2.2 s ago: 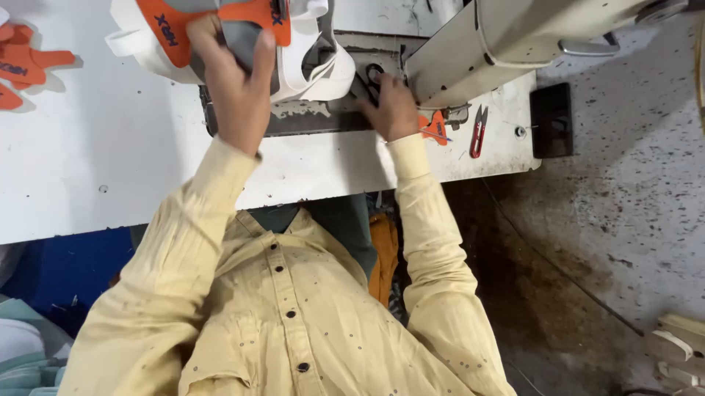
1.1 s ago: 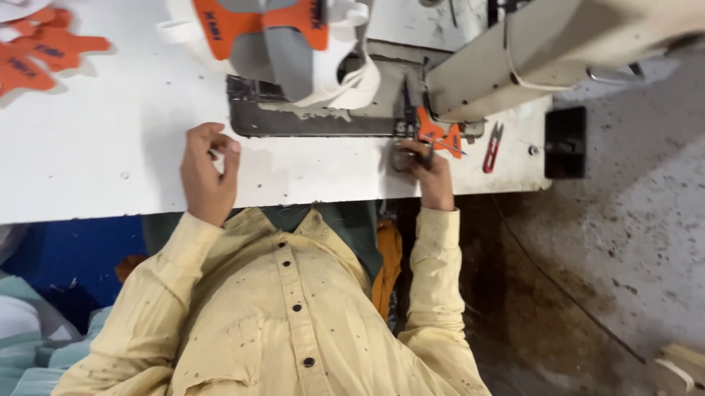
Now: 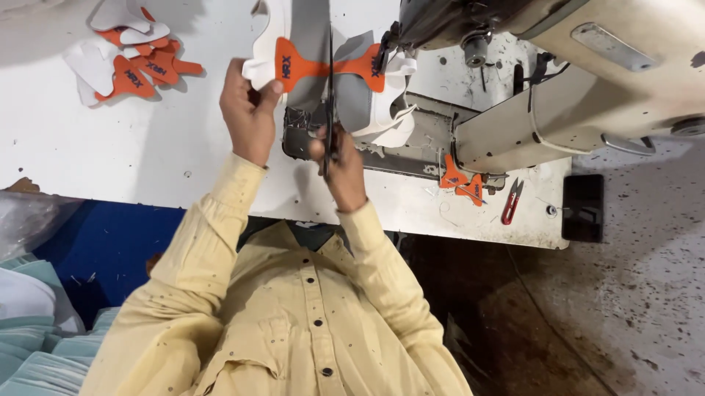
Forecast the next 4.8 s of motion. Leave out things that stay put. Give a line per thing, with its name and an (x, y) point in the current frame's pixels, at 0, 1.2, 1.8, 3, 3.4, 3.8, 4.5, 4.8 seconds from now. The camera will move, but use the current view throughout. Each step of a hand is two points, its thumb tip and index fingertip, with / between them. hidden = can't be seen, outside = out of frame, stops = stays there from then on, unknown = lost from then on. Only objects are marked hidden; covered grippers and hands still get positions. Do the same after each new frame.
black scissors: (331, 110) (459, 166) stops
grey and white shoe upper with orange patch: (289, 49) (288, 1) stops
grey and white shoe upper with orange patch: (372, 88) (380, 96) (381, 88) (387, 91) (379, 90) (376, 95) (395, 73) (398, 66)
left hand: (282, 81)/(266, 73) (338, 70)/(335, 51) (376, 71)/(380, 60) (351, 110)/(347, 104) (343, 115)/(357, 83) (373, 141)/(376, 101) (358, 89)/(365, 70) (360, 87)/(371, 67)
right hand: (311, 145)/(318, 139) (385, 166)/(409, 134) (382, 142)/(386, 114) (396, 131)/(418, 91) (403, 119)/(399, 95) (418, 89)/(409, 75) (418, 95)/(416, 84) (561, 135)/(570, 117)

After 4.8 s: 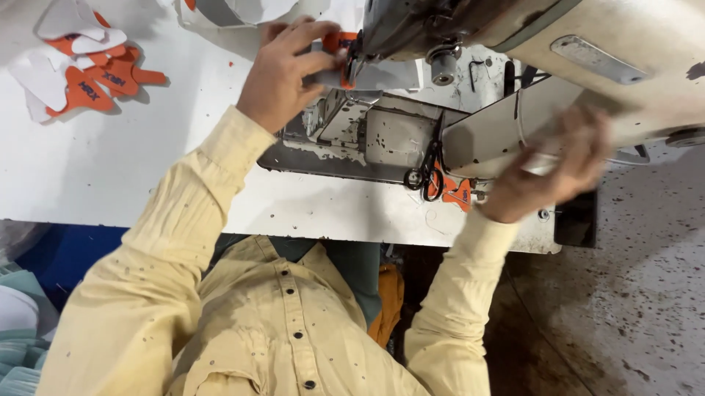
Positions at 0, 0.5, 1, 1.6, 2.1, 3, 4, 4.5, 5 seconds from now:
grey and white shoe upper with orange patch: (363, 64) (342, 77) stops
grey and white shoe upper: hidden hidden hidden hidden outside (314, 155) (323, 151) (323, 150) (316, 148)
stack of white shoe uppers: hidden outside outside outside (56, 142) stops
left hand: (326, 86)/(334, 65) (156, 34)/(127, 3) unknown
right hand: (539, 130)/(548, 111) (507, 183)/(544, 159) (355, 210)/(346, 203) (349, 212)/(340, 210) (353, 218)/(341, 215) (363, 208)/(378, 177) (369, 191)/(364, 177) (366, 193)/(366, 182) (362, 188)/(366, 182)

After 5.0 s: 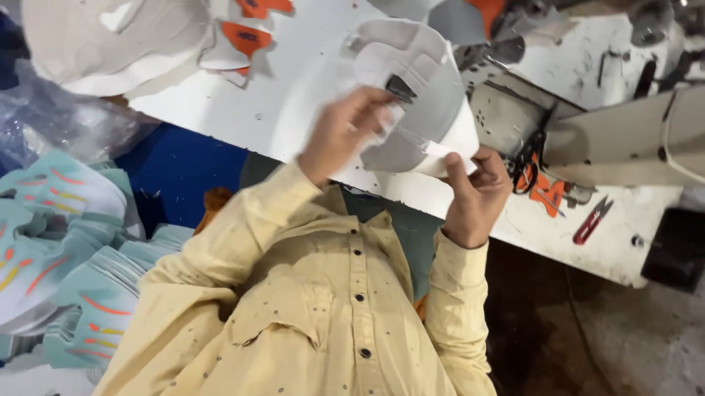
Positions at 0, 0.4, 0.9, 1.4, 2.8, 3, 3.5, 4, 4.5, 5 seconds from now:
grey and white shoe upper: (413, 101) (418, 103) (437, 95) (443, 93) (423, 98) (413, 94) (397, 95) (434, 216) (467, 103) (468, 68)
orange HRX patch: (247, 38) (265, 56) (392, 160) (427, 133) (438, 140) (435, 141) (406, 141) (416, 223) (454, 108) (457, 76)
left hand: (385, 120)/(385, 98) (253, 43)/(257, 36) (406, 147)/(418, 136) (439, 127)/(438, 116) (418, 158)/(398, 101) (420, 159)/(418, 118) (407, 142)/(389, 132) (420, 228)/(433, 193) (456, 108)/(467, 53) (464, 68)/(465, 4)
right hand: (451, 157)/(457, 152) (457, 153)/(462, 148) (462, 145)/(469, 137) (462, 146)/(469, 135) (456, 146)/(467, 139) (447, 146)/(458, 136) (420, 150)/(434, 145) (462, 240)/(460, 201) (506, 146)/(490, 90) (524, 110)/(501, 48)

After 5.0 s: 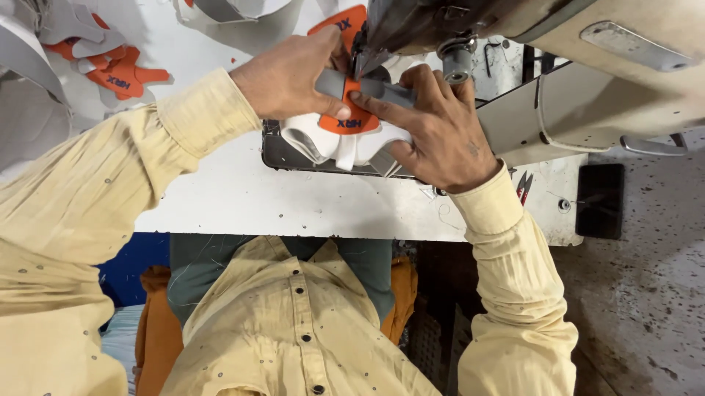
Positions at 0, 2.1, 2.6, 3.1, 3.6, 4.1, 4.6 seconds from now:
grey and white shoe upper with orange patch: (339, 26) hidden hidden hidden (270, 53) (262, 48) (248, 58)
grey and white shoe upper: (347, 116) (342, 80) (335, 84) (333, 92) (348, 109) (342, 97) (334, 103)
orange HRX patch: (350, 114) (340, 50) (332, 60) (333, 66) (339, 99) (335, 80) (335, 70)
left hand: (346, 114)/(329, 57) (334, 49)/(334, 22) (323, 62)/(308, 25) (323, 67)/(314, 26) (341, 120)/(310, 93) (338, 95)/(304, 75) (336, 93)/(301, 73)
right hand: (405, 143)/(366, 96) (399, 110)/(376, 79) (407, 109)/(381, 75) (406, 101)/(382, 76) (399, 57)/(398, 53) (379, 42)/(382, 35) (478, 150)/(473, 138)

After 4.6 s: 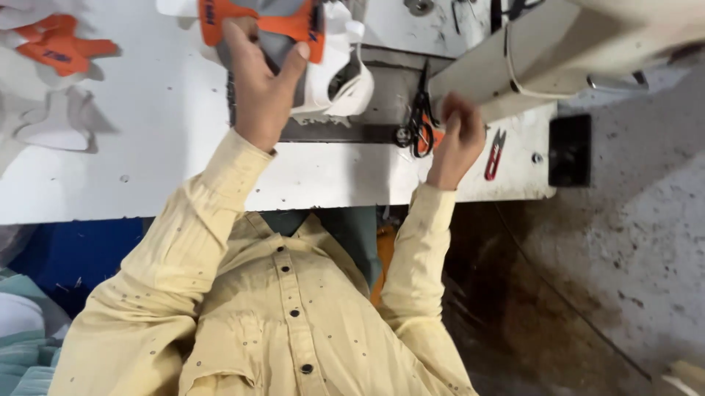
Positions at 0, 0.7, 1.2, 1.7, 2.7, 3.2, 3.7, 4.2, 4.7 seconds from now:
black scissors: (421, 116) (452, 123) (271, 117) (364, 177) (395, 149) stops
grey and white shoe upper with orange patch: (209, 19) (225, 16) (209, 23) outside hidden hidden hidden hidden hidden
grey and white shoe upper: (303, 61) (302, 70) (302, 70) (302, 70) (312, 55) (310, 52) (321, 60) stops
orange HRX patch: (302, 26) (301, 42) (301, 42) (301, 42) (301, 28) (300, 3) (299, 5) (299, 12) (301, 49)
left hand: (306, 53)/(268, 34) (196, 60)/(153, 44) (203, 47)/(181, 34) (177, 10)/(175, 14) (307, 37)/(311, 24) (307, 13)/outside (307, 20)/(300, 14) (280, 34)/outside (279, 84)/(286, 60)
right hand: (455, 111)/(450, 99) (436, 151)/(441, 133) (256, 159)/(267, 142) (335, 201)/(344, 191) (325, 120)/(322, 82) (351, 99)/(339, 55) (371, 87)/(350, 47) (367, 88)/(351, 48) (357, 96)/(345, 63)

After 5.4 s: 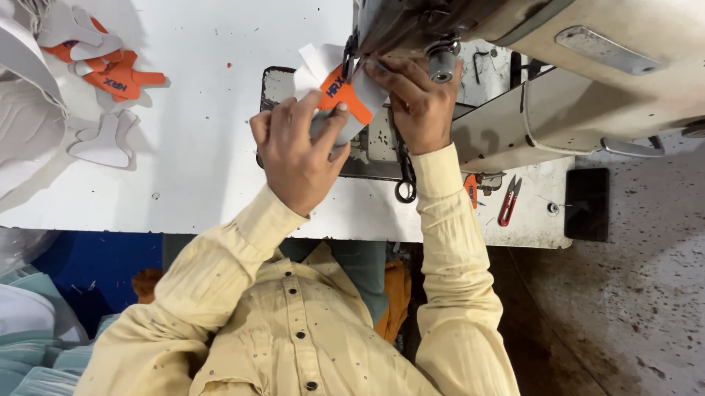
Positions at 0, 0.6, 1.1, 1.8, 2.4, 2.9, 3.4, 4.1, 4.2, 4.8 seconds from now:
grey and white shoe upper: (342, 97) (357, 68) (354, 61) (356, 79) stops
orange HRX patch: (342, 92) (340, 60) (339, 39) (345, 73) stops
grey and white shoe upper: hidden hidden hidden outside (304, 184) (314, 146) (314, 141) (312, 136) (310, 135) (328, 135)
left hand: (345, 144)/(343, 111) (319, 97)/(328, 76) (313, 76)/(318, 66) outside (203, 162)/(190, 144) (335, 197)/(321, 154) (326, 216)/(290, 147) (323, 197)/(306, 203) (322, 196)/(304, 200) (314, 191)/(288, 192)
right hand: (394, 85)/(374, 73) (395, 92)/(382, 77) (570, 158)/(603, 134) (385, 220)/(383, 206) (356, 224)/(366, 191) (376, 208)/(372, 193) (361, 198)/(359, 183) (353, 200)/(352, 177) (354, 200)/(350, 179) (343, 198)/(353, 185)

